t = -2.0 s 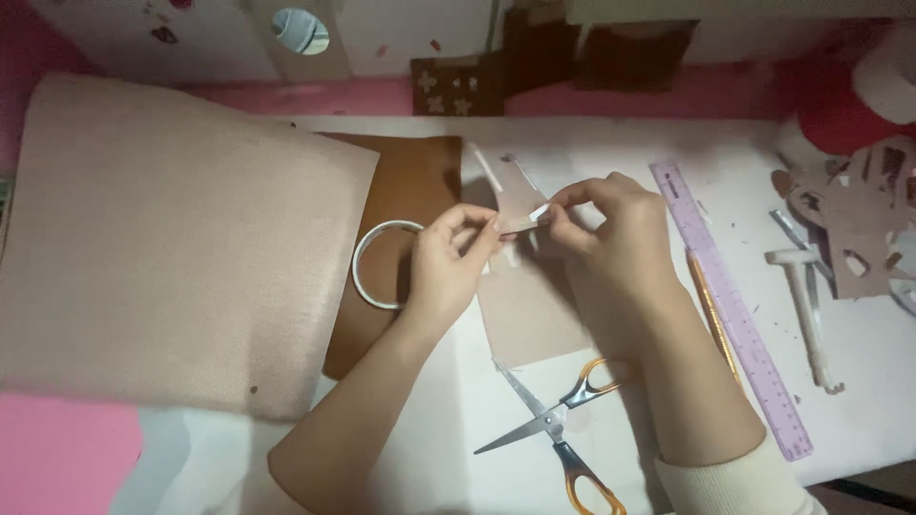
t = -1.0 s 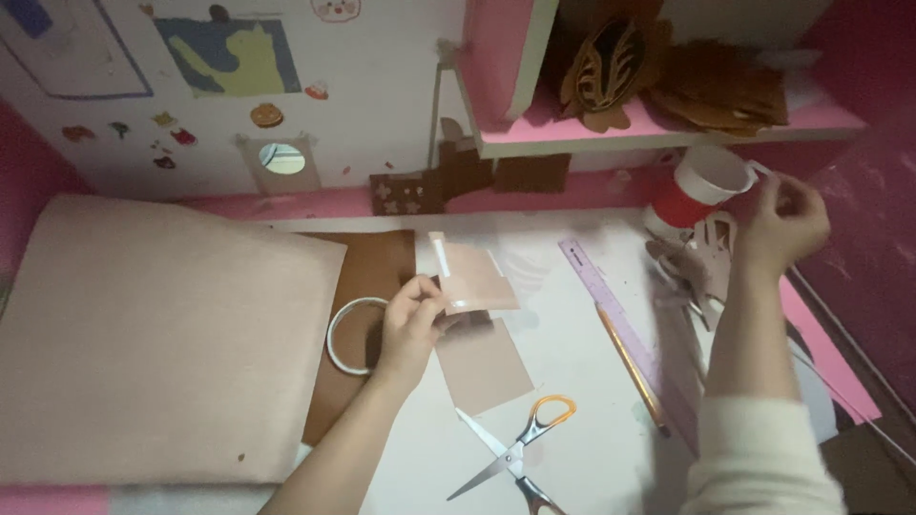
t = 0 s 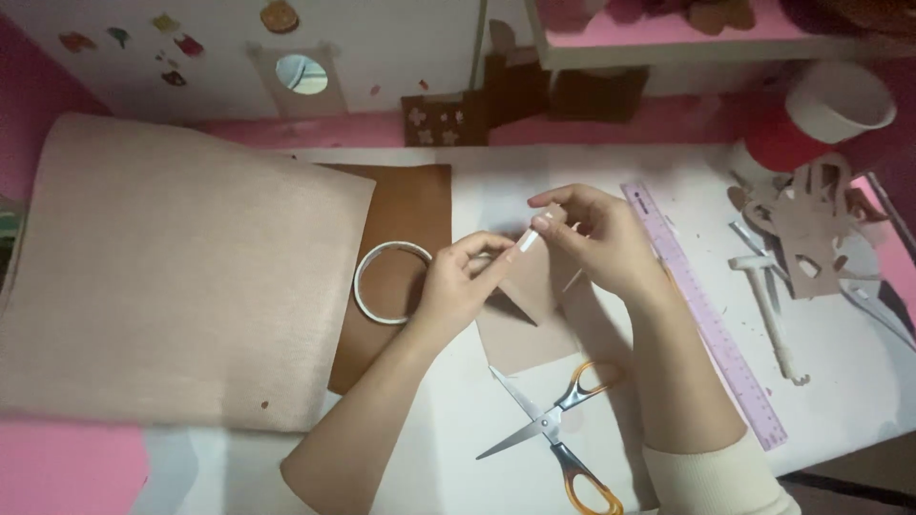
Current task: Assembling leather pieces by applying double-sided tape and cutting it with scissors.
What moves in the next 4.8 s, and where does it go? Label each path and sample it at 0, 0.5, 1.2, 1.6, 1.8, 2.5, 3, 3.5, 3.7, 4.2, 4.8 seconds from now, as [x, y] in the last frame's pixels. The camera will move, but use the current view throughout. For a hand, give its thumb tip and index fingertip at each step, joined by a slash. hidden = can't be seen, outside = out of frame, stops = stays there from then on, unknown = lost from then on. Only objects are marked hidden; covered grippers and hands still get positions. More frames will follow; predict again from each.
beige and brown leather piece with face: [541, 272] [528, 285] [525, 284] [527, 284] [528, 285] [510, 265] [518, 265] [517, 266] [518, 268] [520, 258] [515, 253]
white tape backing strip: [528, 240] [515, 229] [510, 233] [515, 230] [514, 228] [499, 213] [503, 216] [502, 218] [501, 218] [546, 207] hidden
short white tape backing strip: [572, 280] hidden hidden hidden hidden hidden hidden hidden hidden hidden [550, 258]
left hand: [515, 256]/[516, 247] [505, 254]/[509, 245] [507, 256]/[514, 255] [510, 254]/[516, 251] [508, 255]/[514, 250] [487, 238]/[489, 230] [500, 245]/[504, 240] [501, 247]/[510, 245] [502, 245]/[509, 241] [494, 243]/[500, 236] [488, 243]/[492, 234]
right hand: [535, 230]/[533, 203] [518, 248]/[523, 244] [520, 249]/[531, 253] [521, 243]/[529, 245] [526, 244]/[534, 242] [508, 246]/[508, 245] [518, 238]/[525, 235] [518, 234]/[517, 241] [518, 237]/[520, 239] [567, 206]/[574, 203] [879, 140]/[882, 142]

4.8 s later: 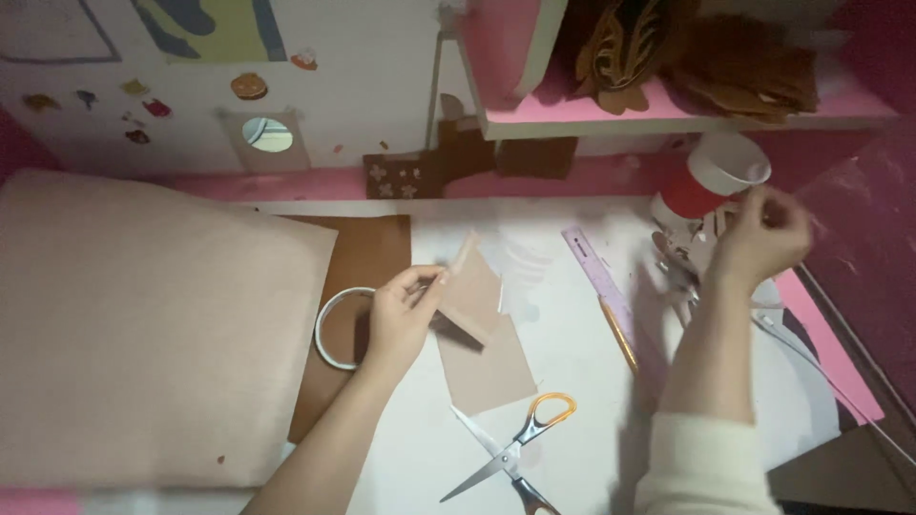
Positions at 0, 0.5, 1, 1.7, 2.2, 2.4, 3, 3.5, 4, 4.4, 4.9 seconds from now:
beige and brown leather piece with face: [469, 293] [477, 296] [482, 309] [482, 256] [447, 255] [457, 251] [454, 246] [456, 248] [453, 247] [457, 261] [457, 239]
short white tape backing strip: [501, 296] [509, 302] [520, 328] [490, 301] [471, 297] [470, 297] [467, 293] [471, 294] [471, 289] stops
left hand: [444, 285]/[448, 276] [445, 284]/[452, 274] [441, 278]/[447, 276] [475, 304]/[471, 303] [464, 295]/[457, 297] [461, 291]/[461, 296] [461, 289]/[460, 294] [465, 292]/[465, 294] [464, 290]/[462, 288] [454, 285]/[450, 289] [464, 285]/[463, 291]
right hand: [758, 191]/[760, 192] [763, 158]/[770, 166] [547, 266]/[541, 237] [472, 278]/[480, 276] [480, 295]/[480, 289] [479, 297]/[480, 292] [475, 293]/[476, 289] [475, 299]/[475, 292] [479, 296]/[477, 286] [467, 298]/[465, 289] [475, 285]/[476, 282]

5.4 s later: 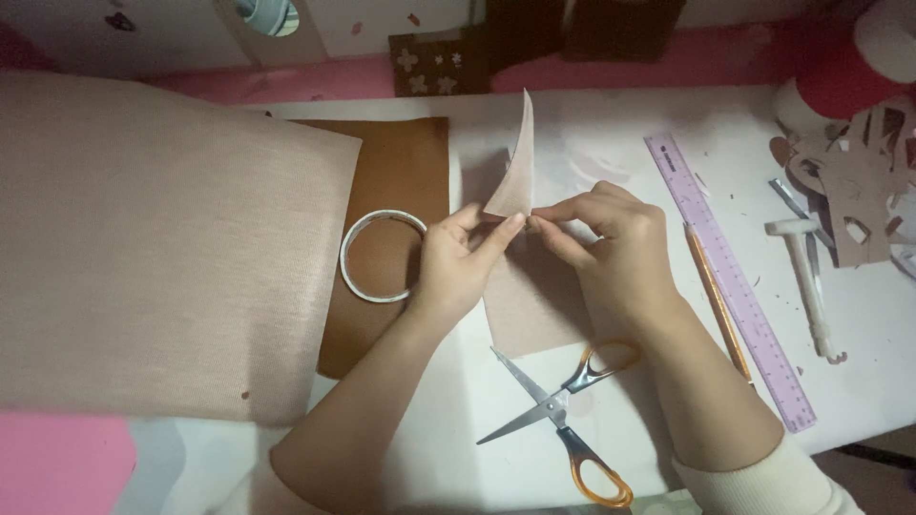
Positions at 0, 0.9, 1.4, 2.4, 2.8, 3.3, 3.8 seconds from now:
beige and brown leather piece with face: [515, 169] [523, 164] [515, 178] [574, 210] [587, 234] [597, 281] [718, 290]
left hand: [520, 222]/[518, 222] [526, 221]/[523, 226] [522, 217]/[517, 220] [535, 249]/[547, 236] [553, 263]/[556, 261] [544, 256]/[577, 261] [590, 432]/[557, 381]
right hand: [537, 219]/[538, 213] [541, 220]/[546, 216] [531, 216]/[535, 204] outside [703, 207]/[679, 240] [637, 273]/[635, 276] [772, 274]/[779, 254]

